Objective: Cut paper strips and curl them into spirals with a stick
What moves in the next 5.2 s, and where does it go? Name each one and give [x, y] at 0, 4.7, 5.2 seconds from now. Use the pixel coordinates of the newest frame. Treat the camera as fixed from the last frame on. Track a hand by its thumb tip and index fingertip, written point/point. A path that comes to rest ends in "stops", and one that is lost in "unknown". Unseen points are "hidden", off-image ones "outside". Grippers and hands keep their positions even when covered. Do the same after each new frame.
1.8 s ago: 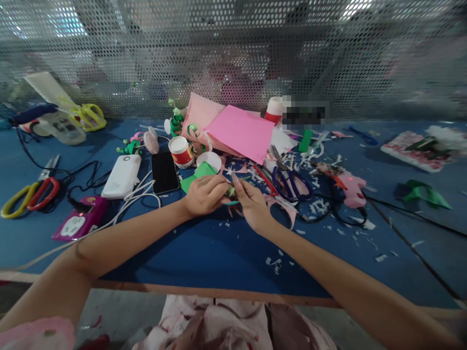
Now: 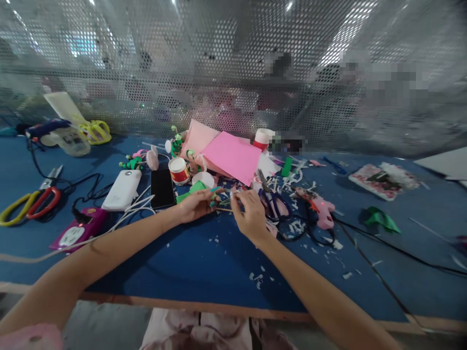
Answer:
bright pink paper sheet: [233, 157] [278, 107] [262, 107]
cut peach paper sheet: [197, 139] [245, 129] [212, 141]
left hand: [217, 190]/[221, 190] [217, 126]/[227, 114] [195, 104]/[190, 87]
right hand: [235, 198]/[232, 202] [253, 135]/[252, 147] [275, 129]/[271, 115]

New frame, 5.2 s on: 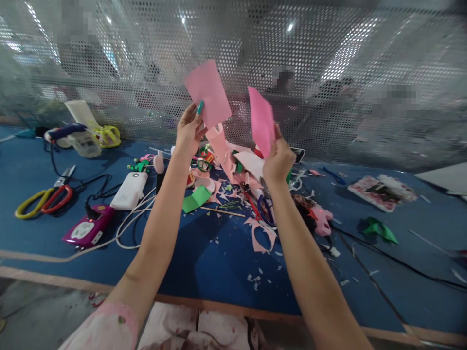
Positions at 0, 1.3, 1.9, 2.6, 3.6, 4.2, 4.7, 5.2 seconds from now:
light pink paper sheet: [209, 93] [253, 157] [240, 181] [223, 211] [232, 193] [242, 191] [217, 218] [226, 231]
bright pink paper sheet: [261, 121] hidden [249, 170] stops
left hand: [201, 115]/[198, 100] [188, 160]/[189, 162] [228, 177]/[223, 173] [206, 201]/[216, 200] [218, 196]/[214, 188] [198, 187]/[201, 172] [216, 212]/[205, 208] [220, 221]/[222, 210]
right hand: [273, 140]/[270, 127] [263, 159]/[262, 152] [253, 180]/[247, 179] [247, 189]/[233, 197] [240, 202]/[247, 184] [249, 196]/[253, 185] [229, 205]/[226, 209] [255, 188]/[236, 200]

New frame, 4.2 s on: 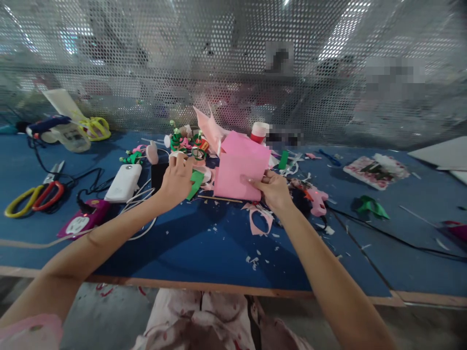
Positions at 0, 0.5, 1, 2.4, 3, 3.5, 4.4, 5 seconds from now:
light pink paper sheet: [238, 177] [214, 205] [224, 217] [223, 185] [225, 183] [216, 195] [218, 201] [218, 200]
left hand: [193, 175]/[196, 160] [212, 199]/[202, 197] [217, 208]/[218, 197] [209, 185]/[198, 170] [219, 204]/[214, 204] [212, 189]/[206, 175] [214, 191]/[209, 183] [208, 185]/[205, 180]
right hand: [246, 181]/[249, 170] [225, 191]/[223, 195] [251, 172]/[232, 186] [229, 190]/[229, 186] [233, 187]/[234, 184] [224, 201]/[224, 196] [231, 187]/[232, 186] [231, 189]/[235, 188]

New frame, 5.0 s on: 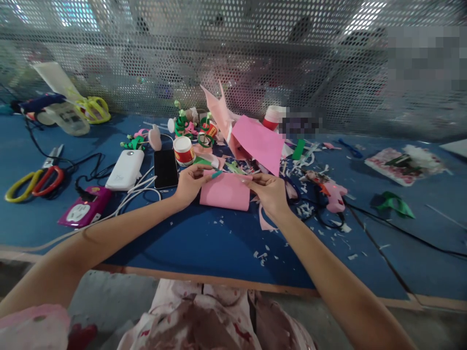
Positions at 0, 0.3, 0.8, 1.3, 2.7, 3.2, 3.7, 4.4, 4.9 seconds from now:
light pink paper sheet: [225, 192] [225, 191] [225, 190] [225, 191] [224, 207] [223, 209] [220, 208] [220, 206] [223, 208]
left hand: [216, 175]/[212, 169] [217, 175]/[213, 170] [216, 175]/[214, 168] [216, 175]/[215, 169] [206, 219]/[222, 206] [208, 220]/[223, 205] [208, 217]/[220, 197] [205, 224]/[224, 215] [212, 245]/[231, 215]
right hand: [241, 180]/[245, 179] [241, 181]/[244, 179] [241, 180]/[244, 179] [242, 178]/[245, 179] [238, 211]/[239, 219] [238, 213]/[224, 194] [225, 203]/[221, 186] [232, 204]/[229, 184] [236, 204]/[231, 183]

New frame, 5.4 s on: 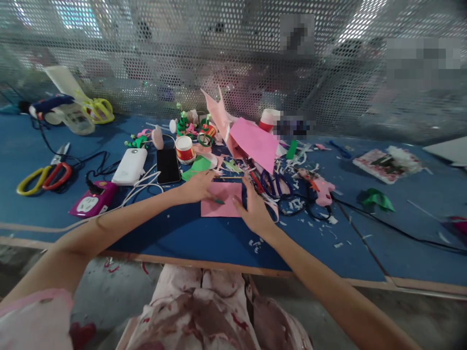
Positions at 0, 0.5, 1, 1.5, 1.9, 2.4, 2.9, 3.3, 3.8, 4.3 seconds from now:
light pink paper sheet: [221, 199] [228, 164] [232, 174] [233, 171] [231, 177] [232, 153] [243, 156] [228, 163] [228, 161] [221, 163]
left hand: [220, 201]/[220, 180] [224, 174]/[222, 164] [225, 176]/[225, 178] [219, 187]/[225, 166] [220, 173]/[221, 166] [217, 172]/[227, 168] [220, 179]/[236, 172] [232, 182]/[231, 169] [217, 176]/[218, 171] [210, 170]/[205, 169]
right hand: [232, 197]/[241, 176] [234, 173]/[232, 171] [240, 181]/[238, 170] [242, 180]/[239, 171] [241, 177]/[238, 170] [252, 168]/[249, 163] [249, 169]/[241, 165] [236, 181]/[224, 166] [269, 170]/[281, 163] [264, 178]/[270, 178]

